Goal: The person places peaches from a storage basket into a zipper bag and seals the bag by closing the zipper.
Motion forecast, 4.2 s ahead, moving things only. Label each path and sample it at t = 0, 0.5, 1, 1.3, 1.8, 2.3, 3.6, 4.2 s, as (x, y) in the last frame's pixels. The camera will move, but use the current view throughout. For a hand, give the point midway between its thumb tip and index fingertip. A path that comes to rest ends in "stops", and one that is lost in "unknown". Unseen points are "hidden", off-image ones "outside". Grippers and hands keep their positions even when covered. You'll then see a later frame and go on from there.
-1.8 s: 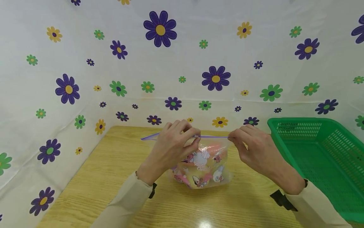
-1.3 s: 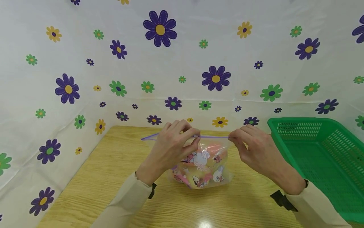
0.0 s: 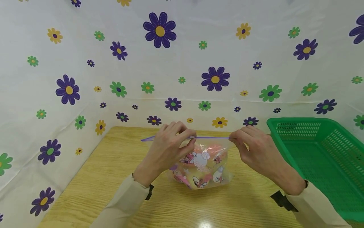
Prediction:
left hand: (189, 137) (190, 138) (189, 139) (189, 139) (188, 139) (187, 139) (183, 140) (181, 140)

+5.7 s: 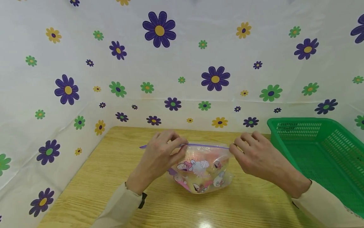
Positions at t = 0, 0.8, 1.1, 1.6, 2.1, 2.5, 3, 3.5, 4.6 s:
right hand: (225, 147) (229, 152) (229, 152) (229, 152) (229, 152) (229, 152) (230, 151) (230, 151) (234, 149)

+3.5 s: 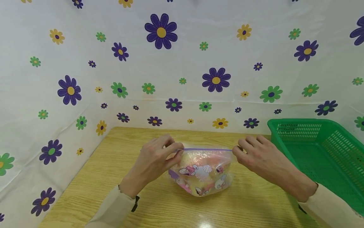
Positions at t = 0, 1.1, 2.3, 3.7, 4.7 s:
left hand: (176, 150) (179, 145) (183, 144) (180, 146) (178, 148)
right hand: (230, 152) (235, 150) stops

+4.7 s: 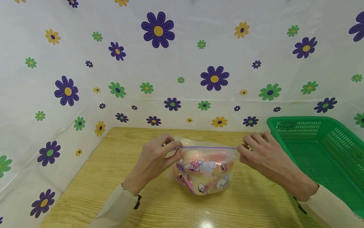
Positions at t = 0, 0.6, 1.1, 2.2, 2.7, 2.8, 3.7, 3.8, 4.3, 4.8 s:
left hand: (177, 148) (176, 148) (176, 148) (176, 150) (174, 149) (174, 149) (172, 149) (171, 149) (170, 149) (168, 147)

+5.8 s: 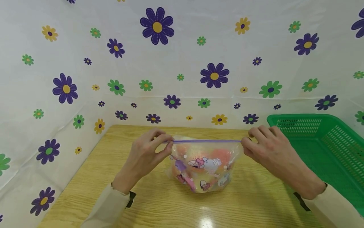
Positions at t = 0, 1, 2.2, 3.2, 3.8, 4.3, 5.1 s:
left hand: (167, 140) (164, 140) (162, 141) (159, 142) (157, 142) (157, 142) (154, 127)
right hand: (236, 142) (239, 145) (240, 145) (240, 145) (240, 144) (239, 144) (240, 129)

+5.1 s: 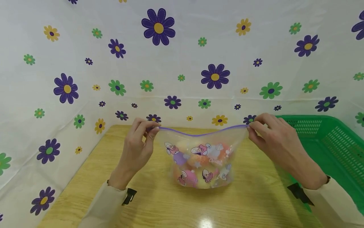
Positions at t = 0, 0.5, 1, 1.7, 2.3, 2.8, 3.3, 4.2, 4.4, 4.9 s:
clear printed zipper bag of peaches: (202, 158) (203, 151) (202, 150) (197, 145) (199, 152) (201, 153) (202, 153) (205, 153) stops
left hand: (154, 127) (157, 121) (156, 121) (164, 136) (174, 150) (186, 143) (188, 139) (198, 141) (199, 140) (198, 144)
right hand: (240, 130) (232, 120) (218, 140) (210, 141) (209, 150) (216, 143) (216, 153) (221, 161) (224, 163) (226, 172)

